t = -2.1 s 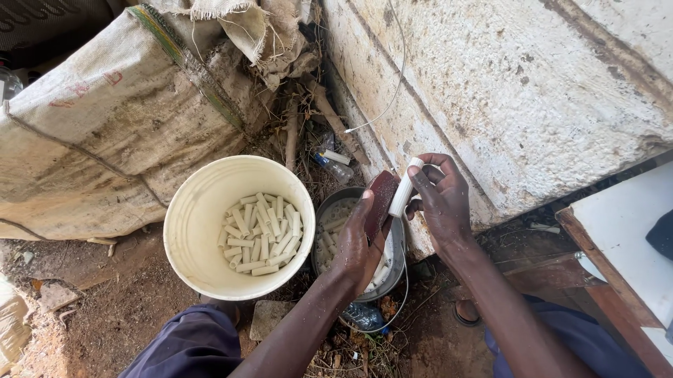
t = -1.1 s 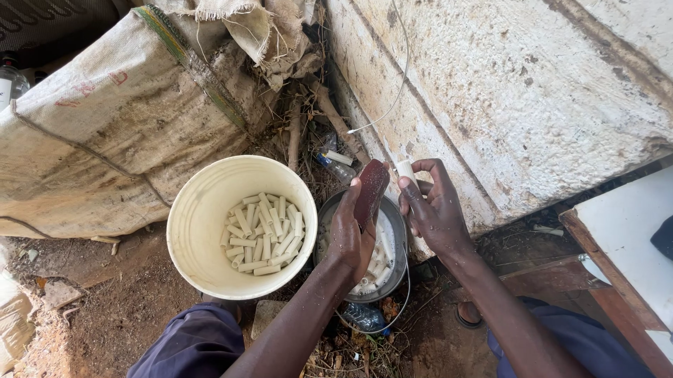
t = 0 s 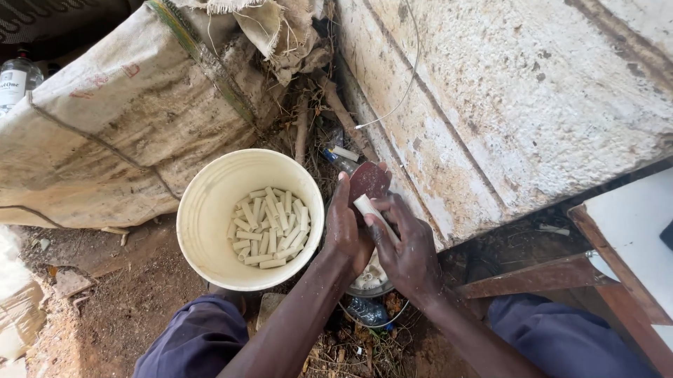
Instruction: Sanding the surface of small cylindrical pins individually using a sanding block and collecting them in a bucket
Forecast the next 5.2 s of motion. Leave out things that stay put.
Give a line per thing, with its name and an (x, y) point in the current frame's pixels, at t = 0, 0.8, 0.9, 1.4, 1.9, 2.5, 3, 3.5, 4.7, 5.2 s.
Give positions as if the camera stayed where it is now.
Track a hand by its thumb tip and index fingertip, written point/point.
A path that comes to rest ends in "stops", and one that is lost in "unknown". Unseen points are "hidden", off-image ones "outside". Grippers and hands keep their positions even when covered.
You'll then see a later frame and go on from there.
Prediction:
dark red sanding block: (368, 187) (361, 193) (369, 190) (380, 190) (381, 189) (383, 191) (377, 193) (376, 194) (338, 191) (343, 193)
white cylindrical pin: (375, 218) (396, 207) (398, 209) (390, 215) (410, 200) (423, 194) (415, 202) (415, 203) hidden hidden
left hand: (346, 178)/(370, 172) (341, 185)/(362, 177) (358, 183)/(375, 179) (369, 192)/(378, 186) (363, 184)/(371, 187) (365, 185)/(378, 182) (358, 182)/(373, 178) (359, 180)/(375, 178) (343, 163)/(362, 169) (352, 189)/(353, 193)
right hand: (370, 217)/(368, 211) (383, 211)/(383, 202) (393, 208)/(392, 198) (398, 207)/(390, 198) (412, 208)/(401, 211) (434, 184)/(408, 201) (426, 191)/(397, 200) (418, 191)/(404, 195) (363, 266)/(361, 259) (376, 237)/(377, 242)

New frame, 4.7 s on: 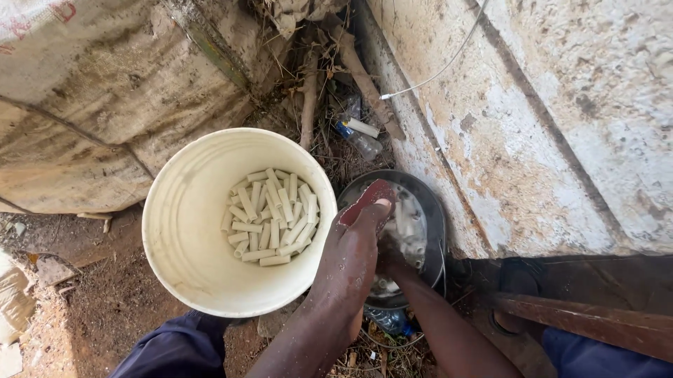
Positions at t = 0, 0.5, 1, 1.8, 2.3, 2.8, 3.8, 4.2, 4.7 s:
dark red sanding block: (366, 202) (371, 197) (360, 195) (385, 231) (348, 227) (354, 219) (374, 195) (370, 194) (355, 196)
left hand: (377, 160)/(403, 165) (386, 196)/(384, 194) (383, 190)/(378, 198) (384, 227)/(393, 221) (376, 226)/(374, 225) (384, 234)/(380, 239) (396, 197)/(377, 201) (373, 194)/(372, 199) (381, 199)/(382, 197)
right hand: (380, 251)/(378, 243) (399, 225)/(400, 231) (405, 240)/(390, 240) (416, 221)/(415, 219) (364, 253)/(367, 253) (366, 250)/(365, 246) (391, 245)/(389, 231) (381, 240)/(383, 235) (409, 225)/(393, 227)

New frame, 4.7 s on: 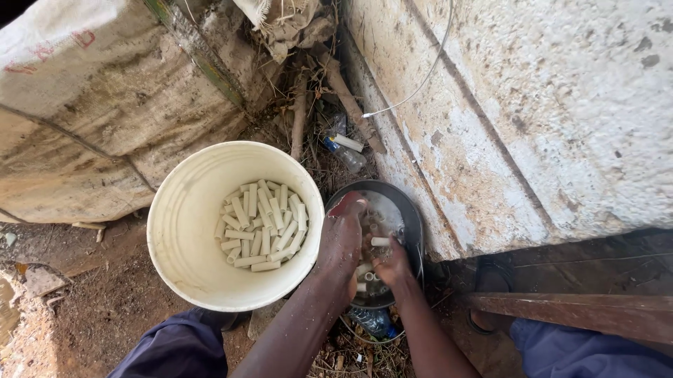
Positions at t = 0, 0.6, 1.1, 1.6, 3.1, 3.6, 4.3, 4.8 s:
dark red sanding block: (346, 204) (366, 197) (379, 193) (388, 166) (406, 194) (405, 200) (389, 196) (381, 188)
white cylindrical pin: (381, 242) (402, 229) (439, 212) (442, 194) (442, 174) (456, 168) (449, 178) (401, 210)
left hand: (368, 206)/(370, 206) (396, 196)/(404, 203) (378, 183)/(401, 203) (387, 156)/(409, 182) (391, 179)/(406, 189) (385, 190)/(399, 186) (371, 190)/(387, 172) (360, 173)/(384, 166)
right hand: (396, 236)/(381, 238) (384, 218)/(384, 242) (423, 201)/(414, 193) (432, 204)/(441, 179) (416, 189)/(421, 188) (437, 173)/(439, 176) (457, 174)/(440, 173) (404, 209)/(408, 206)

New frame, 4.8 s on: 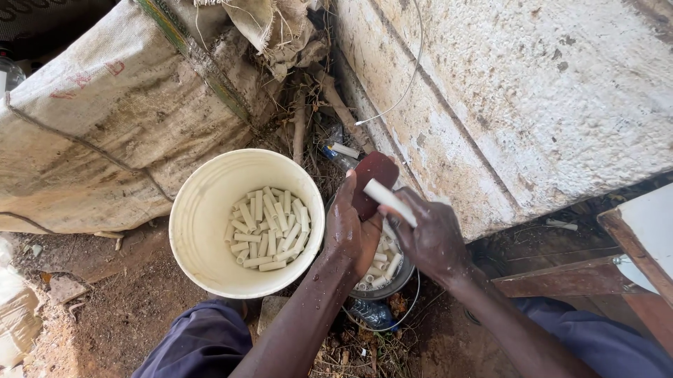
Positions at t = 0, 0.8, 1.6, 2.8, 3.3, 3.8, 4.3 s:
dark red sanding block: (372, 184) (378, 178) (383, 181) (386, 185) (384, 180) stops
white cylindrical pin: (391, 203) (393, 199) (401, 208) (392, 211) (426, 187) (418, 192) (395, 206)
left hand: (353, 171)/(373, 165) (354, 166)/(376, 170) (356, 172)/(375, 167) (362, 176)/(378, 173) (362, 167)/(377, 163) (360, 181)/(372, 178) (366, 177)/(375, 179)
right hand: (393, 201)/(397, 199) (396, 204)/(392, 222) (397, 201)/(395, 213) (406, 194)/(401, 216) (440, 167)/(417, 193) (409, 190)/(411, 185) (401, 202)/(405, 199)

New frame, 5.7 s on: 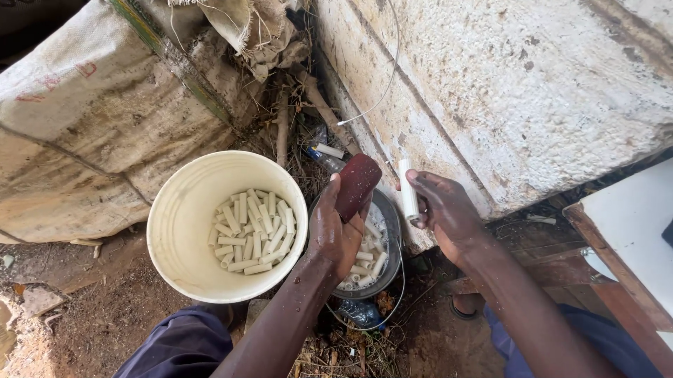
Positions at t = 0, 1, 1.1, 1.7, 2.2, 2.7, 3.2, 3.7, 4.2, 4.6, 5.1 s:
dark red sanding block: (356, 186) (370, 194) (368, 196) (361, 185) (369, 184) (369, 184) (373, 187) (376, 188) (365, 189) (360, 192) (359, 189)
white cylindrical pin: (408, 189) (393, 187) (396, 180) (405, 181) (409, 186) (409, 185) (416, 176) (415, 175) (430, 172) (403, 187) (379, 210)
left hand: (334, 178)/(353, 167) (351, 182)/(368, 184) (352, 182)/(369, 184) (345, 176)/(359, 171) (353, 172)/(371, 164) (356, 176)/(375, 163) (368, 186)/(381, 179) (367, 193)/(375, 189) (351, 184)/(365, 176) (351, 180)/(368, 176) (343, 180)/(355, 177)
right hand: (409, 174)/(405, 182) (395, 189)/(392, 185) (392, 190)/(390, 186) (411, 183)/(406, 178) (411, 187)/(408, 178) (397, 194)/(405, 178) (400, 191)/(403, 180) (392, 193)/(392, 185) (409, 176)/(406, 170) (405, 178)/(383, 175) (387, 204)/(380, 198)

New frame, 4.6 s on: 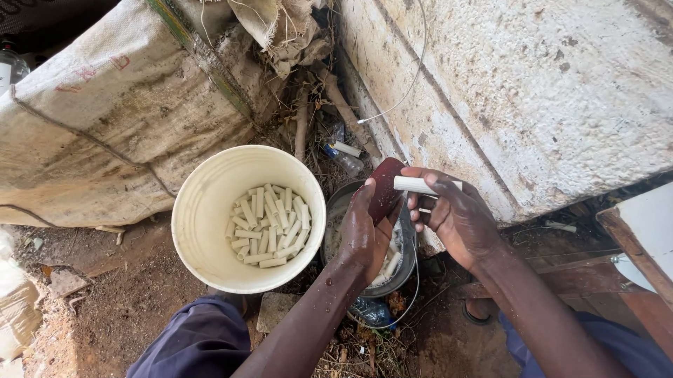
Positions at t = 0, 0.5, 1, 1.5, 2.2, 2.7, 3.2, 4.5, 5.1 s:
dark red sanding block: (384, 189) (382, 186) (381, 183) (377, 186) (379, 264) (390, 344) (370, 335) (373, 333) (359, 345)
white cylindrical pin: (427, 186) (401, 208) (417, 188) (399, 206) (408, 292) (406, 357) (398, 340) (375, 367) (380, 355)
left hand: (375, 177)/(391, 174) (367, 176)/(378, 175) (367, 175)/(382, 171) (359, 178)/(370, 180) (366, 279)/(374, 246) (376, 343)/(393, 319) (353, 345)/(369, 314) (347, 339)/(368, 325) (345, 348)/(351, 334)
right hand: (430, 177)/(407, 173) (410, 202)/(402, 196) (424, 189)/(409, 190) (405, 204)/(409, 193) (425, 297)/(409, 278) (406, 359)/(396, 365) (399, 348)/(396, 327) (379, 357)/(379, 354) (375, 358)/(375, 355)

